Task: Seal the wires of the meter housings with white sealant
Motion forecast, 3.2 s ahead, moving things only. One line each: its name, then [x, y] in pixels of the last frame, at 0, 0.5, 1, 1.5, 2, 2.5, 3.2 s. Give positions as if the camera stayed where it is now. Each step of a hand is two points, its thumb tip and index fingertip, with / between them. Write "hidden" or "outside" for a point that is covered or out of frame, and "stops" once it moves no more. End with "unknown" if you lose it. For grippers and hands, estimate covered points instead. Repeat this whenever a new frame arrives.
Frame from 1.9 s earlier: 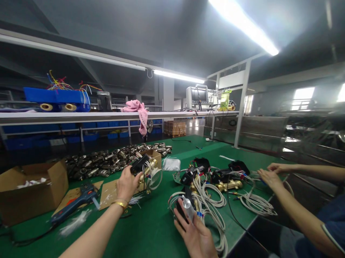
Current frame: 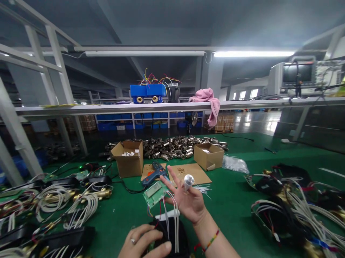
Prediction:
white sealant tube: [188, 182] [191, 194] [189, 209] outside outside outside outside
black meter housing with brass pipe and wires: [170, 237] [170, 244] outside outside outside outside outside
left hand: outside/[168, 243] [171, 256]/[184, 247] outside outside outside outside outside
right hand: [186, 185]/[182, 187] [186, 196]/[184, 200] [190, 207]/[188, 209] outside outside outside outside

